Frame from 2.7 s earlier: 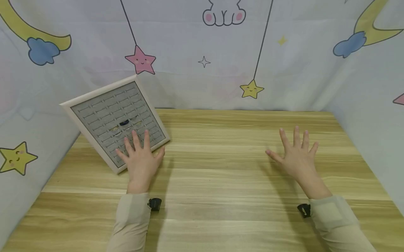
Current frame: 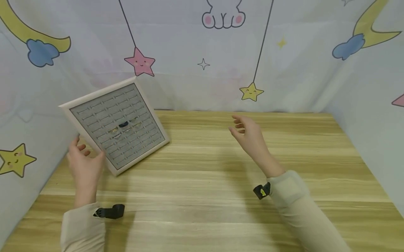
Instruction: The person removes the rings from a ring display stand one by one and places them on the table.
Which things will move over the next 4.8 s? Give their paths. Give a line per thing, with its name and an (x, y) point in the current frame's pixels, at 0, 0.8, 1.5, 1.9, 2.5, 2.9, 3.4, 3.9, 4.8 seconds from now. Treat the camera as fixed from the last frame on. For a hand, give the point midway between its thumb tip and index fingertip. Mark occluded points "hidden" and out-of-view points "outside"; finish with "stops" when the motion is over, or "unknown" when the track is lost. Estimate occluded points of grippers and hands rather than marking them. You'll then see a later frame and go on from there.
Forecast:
ring display stand with pale frame: (116, 126) (116, 125) (127, 125) (144, 125) (164, 126) (168, 125) stops
thin dark silver ring: (133, 120) (133, 120) (144, 121) (160, 122) (179, 124) (182, 124) (183, 125) (188, 121) (246, 116)
thin gold ring: (136, 125) (136, 125) (146, 126) (162, 127) hidden hidden hidden (185, 130) (185, 130)
thick black ring: (123, 125) (123, 125) (134, 125) (150, 124) (169, 126) (173, 126) stops
thin bright silver ring: (127, 131) (127, 131) (137, 131) (152, 130) (171, 131) (175, 131) stops
shiny gold band ring: (114, 130) (114, 130) (124, 130) (139, 128) (159, 128) (163, 129) stops
left hand: (90, 143) (97, 147) (106, 145) (121, 141) (139, 139) (142, 139) stops
right hand: (227, 123) (196, 121) (180, 120) (175, 121) (176, 124) (179, 125) (181, 127) (188, 121) (243, 116)

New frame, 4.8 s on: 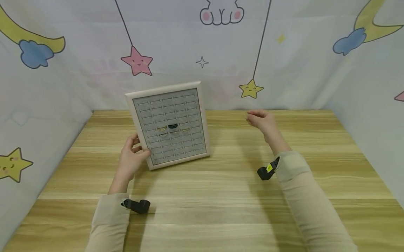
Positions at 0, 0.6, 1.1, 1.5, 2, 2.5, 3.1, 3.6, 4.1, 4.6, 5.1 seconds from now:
thin dark silver ring: (247, 114) (265, 135) (264, 139) stops
thin gold ring: (184, 130) (184, 130) (184, 130) (184, 130) (184, 130) (184, 130) (184, 129) (184, 130) (184, 129) (193, 121) (225, 112)
right hand: (244, 115) (261, 133) (261, 137) (261, 131) (238, 115) (202, 119) (184, 130) (183, 132) (184, 130) (191, 122) (222, 111)

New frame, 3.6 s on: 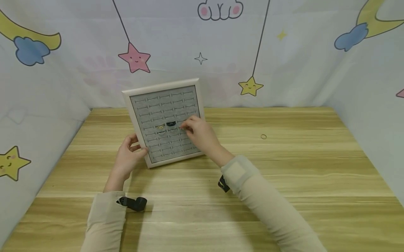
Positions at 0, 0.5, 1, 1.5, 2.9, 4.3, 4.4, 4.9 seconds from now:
thin gold ring: (182, 128) (183, 127) (191, 119) (224, 109) (271, 136) stops
right hand: (181, 129) (182, 128) (190, 119) (221, 109) (267, 133) (224, 98) (213, 98) (179, 117)

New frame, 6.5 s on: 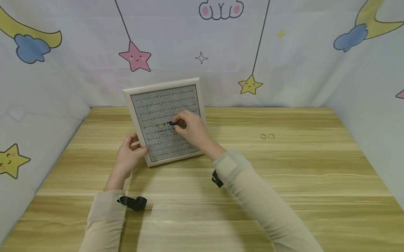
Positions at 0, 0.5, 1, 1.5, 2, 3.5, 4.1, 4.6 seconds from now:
thick black ring: (172, 123) (187, 111) (227, 103) (264, 119) (280, 133) (283, 138) stops
right hand: (172, 125) (186, 114) (225, 103) (260, 117) (275, 131) (243, 108) (191, 117) (171, 129)

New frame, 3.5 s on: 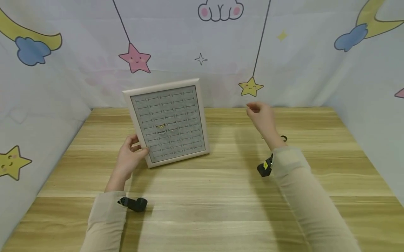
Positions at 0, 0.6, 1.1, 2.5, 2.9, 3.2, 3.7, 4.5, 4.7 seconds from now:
thin bright silver ring: (173, 129) (173, 129) (173, 129) (171, 129) (183, 119) (205, 107) (247, 106) (288, 131) (290, 136)
right hand: (243, 108) (191, 118) (171, 130) (171, 129) (180, 120) (202, 107) (243, 105) (284, 129) (286, 132)

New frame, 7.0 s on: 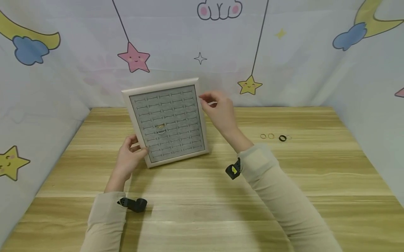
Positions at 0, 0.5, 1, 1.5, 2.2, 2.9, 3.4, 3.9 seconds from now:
shiny gold band ring: (160, 126) (160, 126) (160, 126) (159, 127) (160, 129) (183, 117) (218, 109) (258, 118)
right hand: (197, 100) (175, 112) (162, 126) (159, 128) (159, 132) (180, 120) (215, 109) (253, 117)

